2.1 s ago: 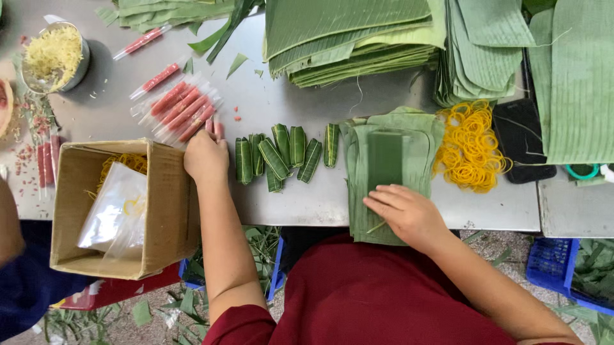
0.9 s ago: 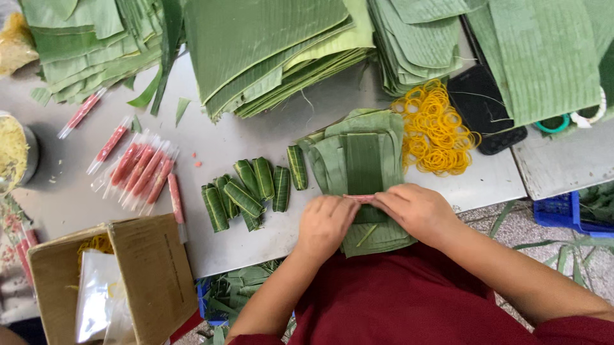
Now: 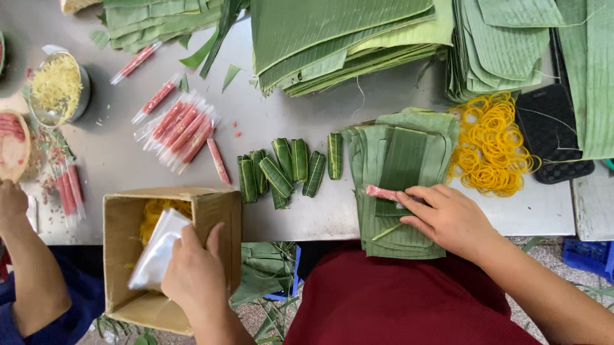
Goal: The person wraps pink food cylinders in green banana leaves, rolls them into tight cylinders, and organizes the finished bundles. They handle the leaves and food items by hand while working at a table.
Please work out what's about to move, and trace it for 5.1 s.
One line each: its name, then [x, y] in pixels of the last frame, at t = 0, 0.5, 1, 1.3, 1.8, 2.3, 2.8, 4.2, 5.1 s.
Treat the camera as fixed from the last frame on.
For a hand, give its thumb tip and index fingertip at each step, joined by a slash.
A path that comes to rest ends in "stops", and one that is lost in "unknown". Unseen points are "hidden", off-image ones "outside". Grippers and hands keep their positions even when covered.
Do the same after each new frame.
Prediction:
pink food cylinder in clear plastic: [388, 195] [386, 190] [387, 191] [386, 192] [398, 193] [405, 191] hidden hidden hidden
dark green banana leaf strip: [402, 172] [400, 169] [402, 170] [400, 169] [403, 166] [393, 163] [386, 163] [392, 170] hidden
green banana leaf wrapper: [428, 172] [428, 172] [428, 172] [428, 172] [428, 172] [428, 172] [428, 172] [396, 159] [400, 149]
open cardboard box: [171, 259] [169, 245] stops
left hand: [216, 226]/[192, 239] [218, 203]/[171, 202] [207, 189]/[155, 188] [374, 224]/[367, 188] [395, 204]/[395, 186] [395, 202]/[393, 193] [394, 205]/[391, 191] [393, 179]/[390, 169] [393, 171]/[395, 156]
right hand: [404, 221]/[399, 194] [402, 219]/[399, 191] [405, 220]/[400, 192] [406, 216]/[398, 192] [414, 208]/[408, 193] [418, 205]/[417, 191] [407, 202]/[404, 187] [407, 187]/[407, 176] [405, 173]/[405, 154]

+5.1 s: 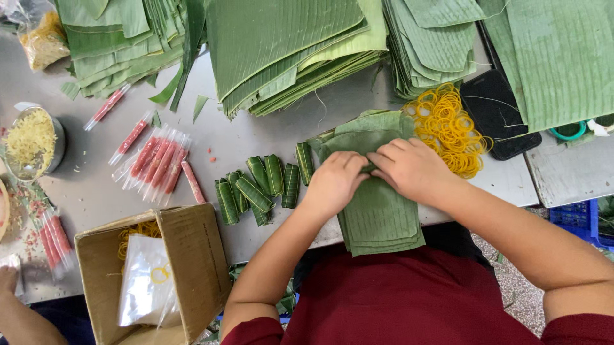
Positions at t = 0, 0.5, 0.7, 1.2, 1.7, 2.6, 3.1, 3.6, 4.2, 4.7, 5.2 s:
pink food cylinder in clear plastic: hidden hidden hidden hidden hidden hidden hidden hidden hidden [430, 245] [404, 165]
green banana leaf wrapper: [366, 153] [363, 140] [365, 164] [298, 155] [360, 193] [382, 225] [392, 222] [423, 250] [416, 233] [425, 239] [391, 173]
left hand: [364, 175]/[363, 161] [358, 155]/[355, 132] [364, 176]/[354, 152] [299, 161]/[302, 147] [354, 202]/[364, 177] [383, 230]/[396, 182] [378, 223]/[395, 192] [388, 199]/[391, 186] [405, 234]/[411, 220] [406, 232]/[407, 229] [351, 204]/[337, 193]
right hand: [376, 176]/[372, 158] [368, 154]/[365, 131] [375, 176]/[366, 142] [429, 152]/[422, 154] [362, 244]/[352, 195] [378, 239]/[371, 213] [378, 233]/[369, 214] [387, 167]/[384, 168] [409, 157]/[406, 153] [428, 246]/[438, 225] [413, 170]/[400, 152]

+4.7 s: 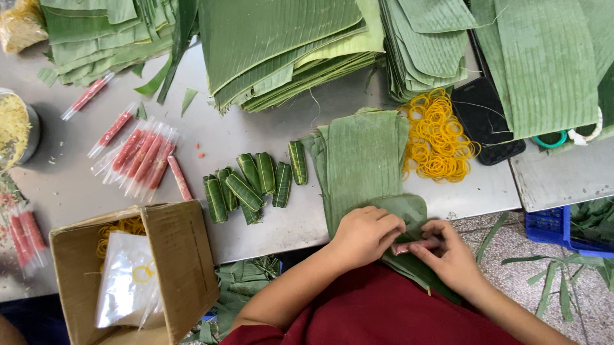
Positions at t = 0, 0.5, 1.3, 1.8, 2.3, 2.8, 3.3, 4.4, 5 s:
pink food cylinder in clear plastic: [414, 246] [396, 167] [358, 189] [358, 191] hidden hidden hidden hidden hidden
dark green banana leaf strip: hidden [389, 182] [356, 178] [356, 174] [351, 172] [350, 165] [347, 153] [356, 163] hidden
green banana leaf wrapper: [413, 240] [386, 174] [367, 165] [367, 165] [367, 165] [367, 165] [367, 165] [358, 170] [354, 169]
left hand: [394, 233]/[395, 230] [344, 203]/[330, 192] [335, 189]/[324, 188] [356, 219]/[353, 194] [352, 203]/[350, 196] [356, 193]/[353, 182] [349, 190]/[350, 174] [355, 184]/[352, 170] [354, 176]/[350, 160]
right hand: [413, 247]/[423, 227] [404, 172]/[392, 153] [382, 188]/[385, 175] [370, 226]/[364, 192] [367, 215]/[366, 201] [367, 200]/[365, 185] [371, 176]/[359, 160] [365, 181]/[362, 167] [363, 175]/[361, 155]

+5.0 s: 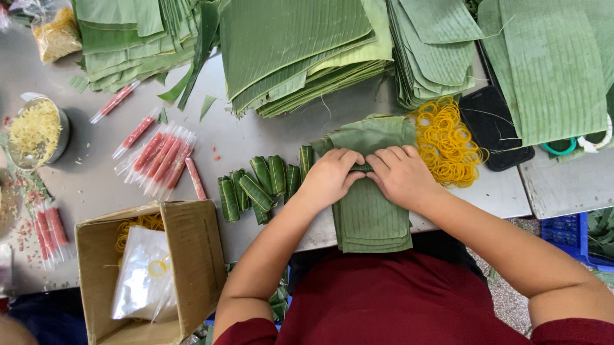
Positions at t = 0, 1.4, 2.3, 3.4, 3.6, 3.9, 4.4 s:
green banana leaf wrapper: [362, 165] [362, 171] [378, 180] [386, 194] [396, 217] [403, 213] [395, 191]
left hand: [361, 177]/[358, 161] [361, 178]/[365, 165] [382, 223]/[369, 162] [381, 227]/[378, 175] [386, 254]/[385, 192] [384, 252]/[390, 194] [390, 234]/[376, 173]
right hand: [370, 177]/[369, 157] [374, 201]/[375, 165] [379, 214]/[372, 172] [389, 222]/[383, 189] [393, 198]/[382, 192] [397, 203]/[392, 202] [452, 140]/[461, 131]

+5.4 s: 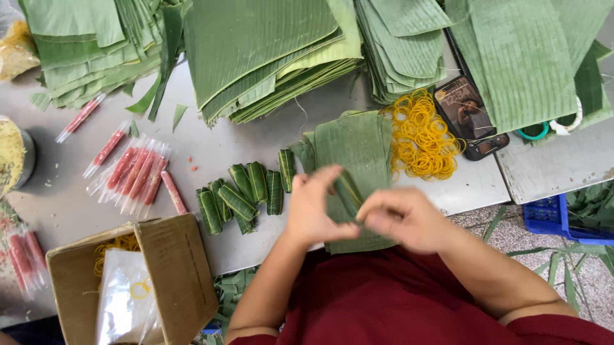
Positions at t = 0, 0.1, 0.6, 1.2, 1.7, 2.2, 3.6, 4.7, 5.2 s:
green banana leaf wrapper: [347, 195] [335, 187] [294, 174] [350, 191] [337, 254] [225, 199] hidden [248, 193] [248, 193]
yellow rubber band: [351, 194] [340, 198] [337, 203] [367, 209] [340, 252] hidden hidden hidden hidden
large banana leaf sheet: [261, 44] [261, 44] [261, 44] [261, 44] [261, 44] [256, 47] [293, 45] [306, 58] [306, 58]
long banana leaf strip: hidden hidden hidden hidden hidden hidden [202, 158] [366, 214] [345, 243]
left hand: [360, 229]/[339, 170] [352, 218]/[325, 159] [306, 201]/[307, 166] [371, 221]/[330, 164] [332, 289]/[332, 215] [249, 224]/[232, 184] [243, 203]/[248, 191] [354, 229]/[371, 234] [354, 220]/[344, 225]
right hand: [372, 220]/[369, 220] [363, 233]/[362, 230] [369, 251]/[374, 247] [366, 221]/[352, 197] [352, 206]/[344, 219] [250, 77]/[247, 52] [291, 140]/[291, 90] [382, 156]/[368, 147] [350, 216]/[347, 201]

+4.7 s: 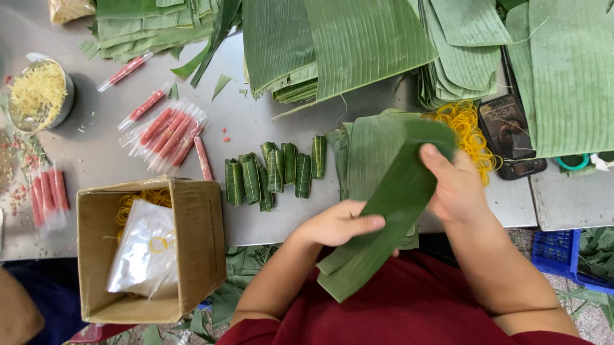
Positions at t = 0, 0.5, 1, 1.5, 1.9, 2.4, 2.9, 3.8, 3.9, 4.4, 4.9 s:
pink food cylinder in clear plastic: [203, 159] [203, 159] [203, 159] [220, 134] [225, 135] [380, 190] [378, 197] [384, 178] [383, 174] [377, 157] [370, 195]
long banana leaf strip: [391, 211] [363, 238] [397, 163] [380, 172] [381, 176] [379, 175] [381, 171] [382, 158] [381, 158] [381, 150] [379, 184]
pale green banana leaf piece: [376, 158] [376, 158] [376, 158] [376, 158] [376, 158] [376, 158] [376, 158] [376, 158] [376, 158] [376, 158] [419, 198]
left hand: [379, 222]/[395, 231] [375, 217]/[362, 221] [249, 141]/[244, 130] [215, 137]/[199, 132] [232, 129]/[224, 124] [344, 185]/[359, 188] [371, 208]/[364, 194] [378, 187]/[377, 178] [375, 189]/[374, 177] [375, 216]/[375, 196] [370, 238]/[375, 227]
right hand: [420, 156]/[406, 146] [376, 210]/[376, 194] [422, 193]/[414, 177] [378, 214]/[363, 198] [366, 222]/[366, 194] [410, 190]/[396, 203] [389, 210]/[389, 198] [388, 193]/[385, 179] [389, 191]/[387, 173] [392, 173]/[387, 152] [396, 239]/[387, 193]

